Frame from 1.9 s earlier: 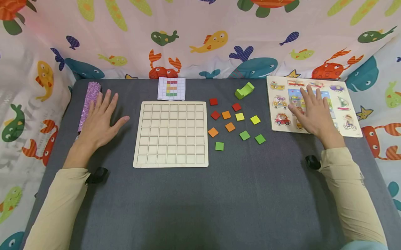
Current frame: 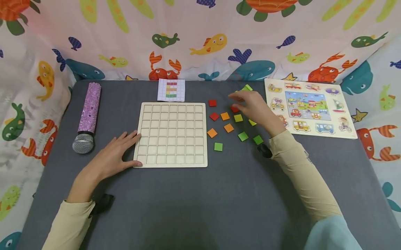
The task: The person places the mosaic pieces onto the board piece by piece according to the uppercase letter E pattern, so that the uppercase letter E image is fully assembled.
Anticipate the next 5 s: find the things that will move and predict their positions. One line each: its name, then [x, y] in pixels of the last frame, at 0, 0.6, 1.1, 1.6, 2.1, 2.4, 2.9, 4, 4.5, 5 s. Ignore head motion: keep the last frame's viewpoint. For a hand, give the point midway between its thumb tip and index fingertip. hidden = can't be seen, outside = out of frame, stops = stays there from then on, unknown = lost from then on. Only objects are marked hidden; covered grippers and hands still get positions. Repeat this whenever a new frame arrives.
red square tile: [212, 103] [212, 103] [211, 102] [205, 104] [184, 111] [170, 113] [164, 115] stops
right hand: [232, 103] [213, 103] [211, 103] [204, 102] [184, 106] [169, 110] [162, 113] [202, 109] [211, 117] [208, 115]

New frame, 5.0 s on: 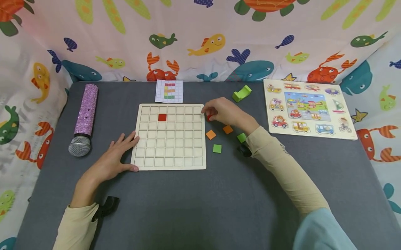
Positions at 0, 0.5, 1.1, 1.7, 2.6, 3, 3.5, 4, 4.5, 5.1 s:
red square tile: [209, 116] [186, 114] [171, 117] stops
red square tile: [234, 109] [234, 109] [234, 109] [234, 109] [234, 109] [233, 110] [233, 110] [202, 114] [182, 116] [179, 117]
right hand: [207, 116] [185, 111] [168, 113] [169, 114] [229, 107] [233, 110] [230, 108] [202, 110] [181, 112] [178, 114]

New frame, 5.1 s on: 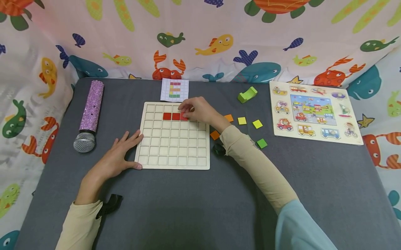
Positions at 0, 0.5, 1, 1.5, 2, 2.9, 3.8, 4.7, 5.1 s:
yellow square tile: [242, 121] [242, 121] [242, 121] [242, 121] [244, 120] [207, 119] [166, 123] stops
right hand: [183, 114] [186, 112] [216, 113] [242, 119] [243, 119] [208, 115] [167, 121] [167, 122] [183, 117]

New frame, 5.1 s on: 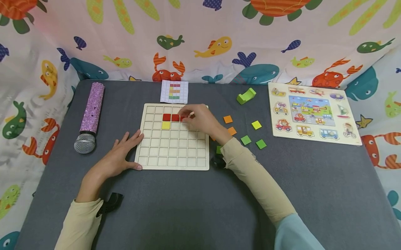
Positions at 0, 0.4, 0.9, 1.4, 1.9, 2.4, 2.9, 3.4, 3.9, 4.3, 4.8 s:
orange square tile: [227, 119] [228, 119] [228, 119] [223, 120] [202, 123] [174, 128] [164, 133] stops
right hand: [182, 118] [214, 116] [227, 119] [222, 117] [202, 119] [174, 125] [164, 130] [165, 131] [181, 125] [205, 130] [213, 137]

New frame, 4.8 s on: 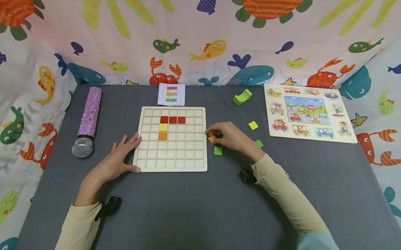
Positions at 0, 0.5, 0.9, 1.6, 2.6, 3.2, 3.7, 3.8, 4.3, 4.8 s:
orange square tile: [212, 138] [205, 138] [182, 133] [172, 136] stops
orange square tile: [228, 132] [228, 132] [228, 132] [228, 132] [228, 132] [228, 131] [226, 132] [223, 131] [198, 132] [181, 134]
right hand: [210, 138] [203, 135] [181, 130] [170, 133] [205, 120] [226, 130] [224, 129] [222, 128] [197, 128] [179, 130]

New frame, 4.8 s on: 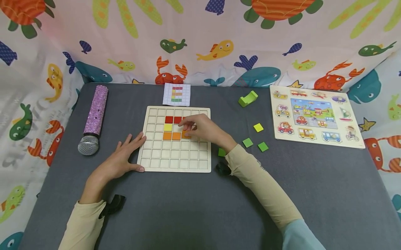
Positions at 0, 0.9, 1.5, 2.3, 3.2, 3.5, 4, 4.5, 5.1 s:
yellow square tile: [258, 128] [258, 128] [258, 127] [241, 127] [186, 137] [170, 142] [165, 145] stops
right hand: [184, 131] [202, 129] [255, 127] [240, 122] [183, 133] [167, 138] [163, 142] [167, 141] [214, 144]

